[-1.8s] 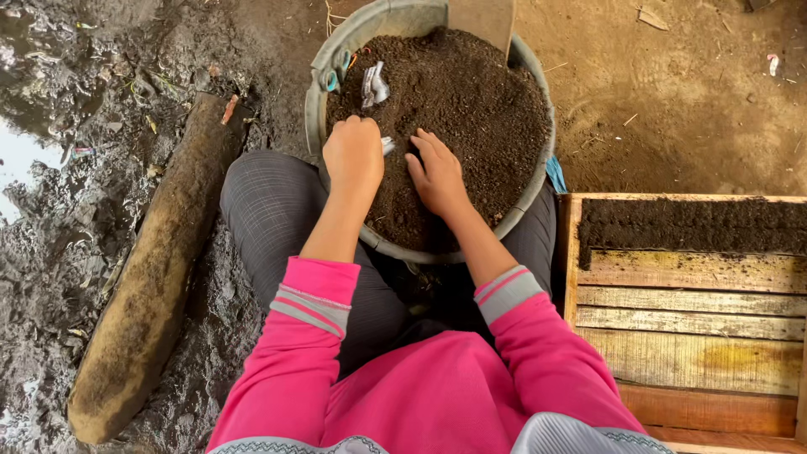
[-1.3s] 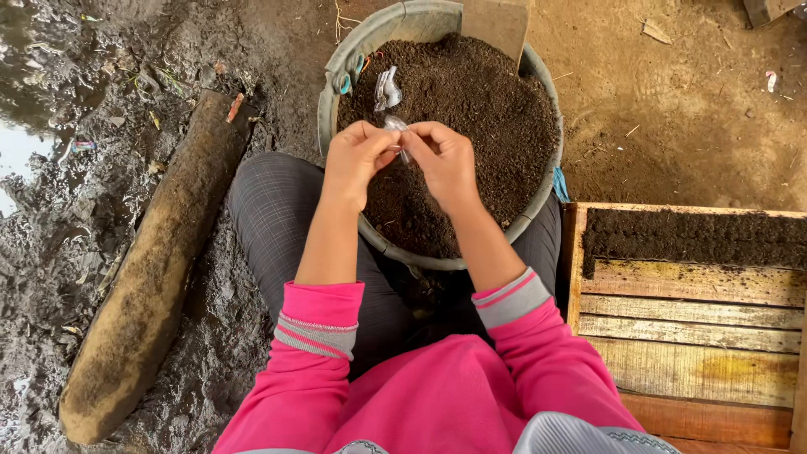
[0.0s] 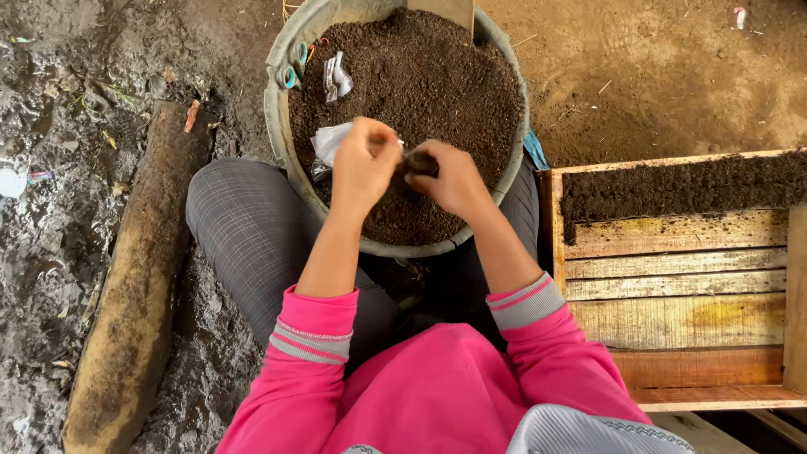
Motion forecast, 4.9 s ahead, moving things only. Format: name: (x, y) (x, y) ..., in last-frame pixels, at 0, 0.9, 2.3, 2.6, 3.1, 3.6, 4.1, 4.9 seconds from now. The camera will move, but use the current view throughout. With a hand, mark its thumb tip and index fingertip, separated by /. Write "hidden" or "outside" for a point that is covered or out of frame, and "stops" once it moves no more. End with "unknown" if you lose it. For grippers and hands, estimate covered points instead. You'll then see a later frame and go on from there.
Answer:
small clear plastic seedling bag: (420, 164) (421, 166) (607, 235) (588, 234) (580, 230) (580, 230) hidden hidden
small clear plastic seedling bag: hidden hidden (414, 136) (414, 136) (414, 136) (414, 136) (430, 123) (399, 126)
left hand: (397, 144)/(395, 135) (409, 142)/(432, 160) (571, 271)/(578, 251) (567, 266)/(573, 253) (523, 224)/(535, 209) (379, 119)/(378, 103) (419, 128)/(420, 132) (385, 135)/(391, 129)
right hand: (410, 177)/(411, 155) (471, 113)/(462, 123) (596, 242)/(608, 239) (581, 240)/(593, 228) (579, 236)/(581, 234) (425, 139)/(442, 123) (446, 120)/(452, 109) (402, 143)/(399, 149)

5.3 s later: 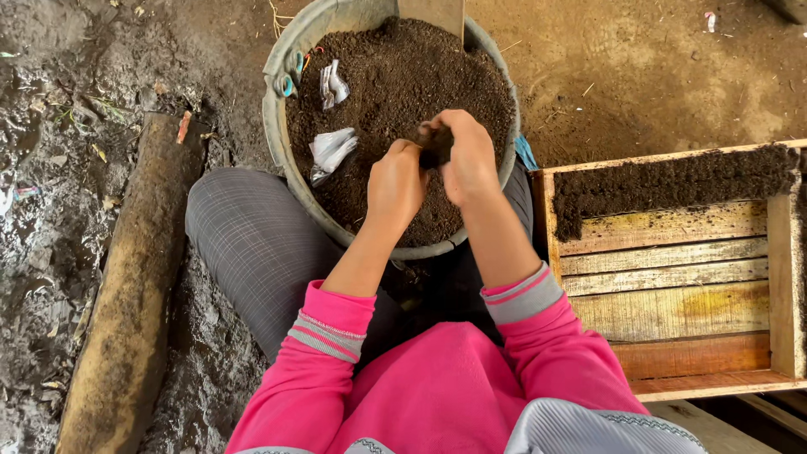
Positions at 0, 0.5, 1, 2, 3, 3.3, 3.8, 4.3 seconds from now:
small clear plastic seedling bag: (422, 154) (407, 153) (368, 143) (431, 157) (578, 217) (581, 234) (581, 234) hidden
small clear plastic seedling bag: hidden hidden hidden hidden hidden (345, 145) (357, 116) (371, 128)
left hand: (419, 173)/(418, 152) (361, 118)/(365, 127) (334, 117)/(371, 136) (414, 141)/(425, 146) (516, 212)/(527, 193) (326, 135)/(323, 143) (372, 125)/(358, 136) (349, 129)/(348, 127)
right hand: (444, 115)/(436, 126) (397, 157)/(404, 136) (404, 173)/(414, 178) (424, 178)/(438, 132) (574, 210)/(576, 206) (401, 161)/(398, 143) (365, 142)/(367, 133) (375, 152)/(387, 152)

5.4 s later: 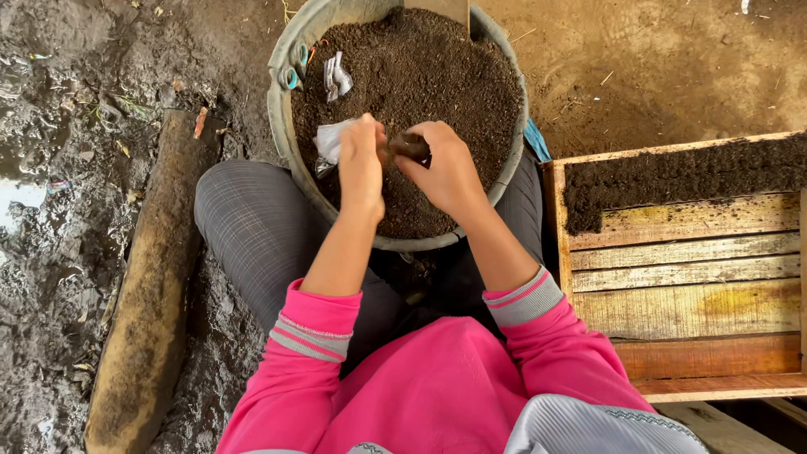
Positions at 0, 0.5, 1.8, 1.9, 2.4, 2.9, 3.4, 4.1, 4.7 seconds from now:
small clear plastic seedling bag: (406, 148) (377, 157) (572, 175) (626, 200) (606, 214) (604, 224) hidden hidden hidden
small clear plastic seedling bag: hidden (431, 148) (431, 148) (431, 148) (431, 148) (416, 150) (411, 146) (389, 135) (418, 165)
left hand: (366, 118)/(375, 130) (348, 129)/(388, 151) (523, 163)/(504, 151) (571, 205)/(570, 189) (576, 254)/(588, 230) (372, 145)/(360, 129) (420, 146)/(416, 151) (378, 140)/(381, 134) (411, 178)/(414, 163)
right hand: (399, 154)/(407, 133) (402, 189)/(416, 183) (547, 184)/(568, 166) (609, 206)/(627, 197) (595, 222)/(605, 224) (412, 154)/(413, 150) (419, 156)/(433, 137) (395, 169)/(402, 166) (438, 125)/(419, 122)

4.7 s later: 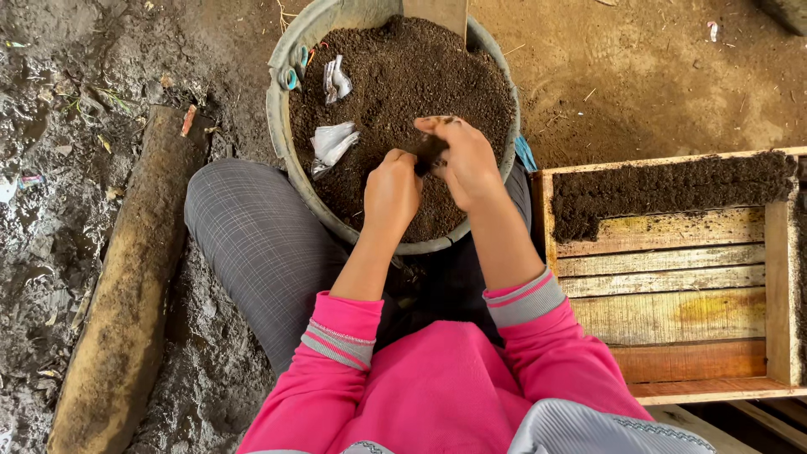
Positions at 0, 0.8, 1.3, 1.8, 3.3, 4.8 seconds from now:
small clear plastic seedling bag: (417, 165) (381, 152) (412, 168) (418, 148) (597, 230) hidden
small clear plastic seedling bag: hidden hidden hidden hidden (351, 139) (414, 160)
left hand: (411, 178)/(414, 164) (365, 137)/(377, 151) (401, 144)/(417, 161) (407, 140)/(413, 139) (337, 136)/(335, 136) (409, 174)/(415, 160)
right hand: (440, 126)/(422, 122) (394, 151)/(399, 165) (456, 96)/(444, 116) (412, 160)/(417, 130) (386, 159)/(383, 138) (435, 149)/(422, 118)

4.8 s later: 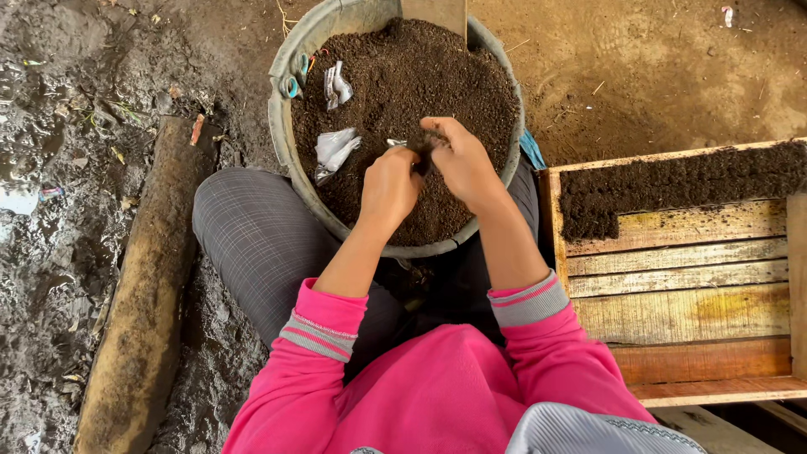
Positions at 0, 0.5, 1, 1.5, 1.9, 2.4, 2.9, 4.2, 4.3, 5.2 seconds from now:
small clear plastic seedling bag: (417, 161) (406, 157) (398, 170) (433, 179) (434, 169) (661, 207) (632, 216) (624, 224) hidden hidden
small clear plastic seedling bag: (396, 144) (396, 144) (396, 144) (396, 144) (396, 144) (396, 144) (396, 144) (405, 161) (403, 159) (420, 159)
left hand: (413, 176)/(418, 162) (375, 145)/(404, 155) (372, 137)/(405, 164) (413, 152)/(440, 180) (412, 153)/(422, 166) (594, 246)/(601, 225) (570, 263)/(589, 244) (394, 164)/(392, 152) (394, 159)/(382, 147) (415, 170)/(415, 152)
right hand: (438, 151)/(423, 120) (394, 163)/(409, 132) (410, 180)/(422, 182) (470, 124)/(468, 142) (426, 180)/(450, 128) (623, 214)/(644, 203) (613, 220)/(624, 214) (444, 119)/(445, 118) (476, 77)/(486, 56) (447, 107)/(435, 117)

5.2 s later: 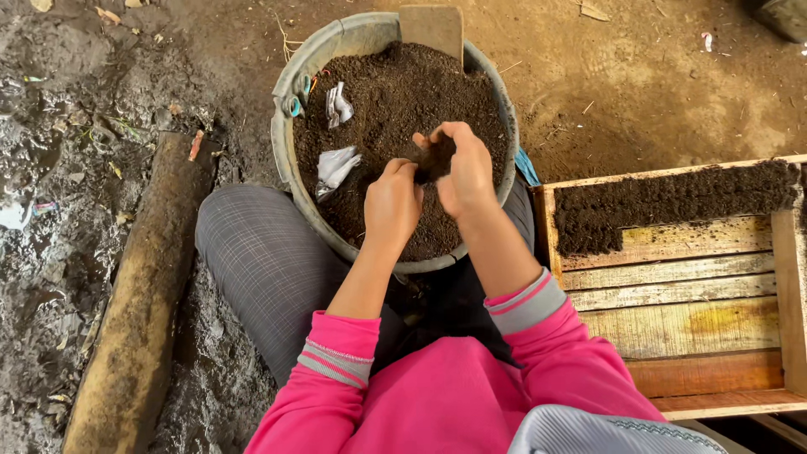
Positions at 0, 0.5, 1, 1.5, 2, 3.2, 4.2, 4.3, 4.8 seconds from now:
small clear plastic seedling bag: (419, 175) (413, 172) (394, 174) (414, 178) (430, 173) (634, 241) hidden hidden hidden
small clear plastic seedling bag: hidden hidden hidden hidden hidden hidden (374, 158) (384, 153) (417, 172)
left hand: (413, 186)/(414, 169) (373, 146)/(380, 156) (373, 154)/(406, 181) (394, 154)/(422, 180) (419, 159)/(424, 161) (345, 136)/(343, 136) (359, 146)/(354, 142) (366, 147)/(367, 143) (406, 185)/(410, 172)
right hand: (446, 126)/(433, 136) (402, 179)/(406, 159) (409, 178)/(415, 190) (444, 124)/(434, 146) (419, 182)/(420, 159) (433, 187)/(425, 171) (383, 167)/(396, 158) (382, 173)/(398, 165) (443, 128)/(437, 142)

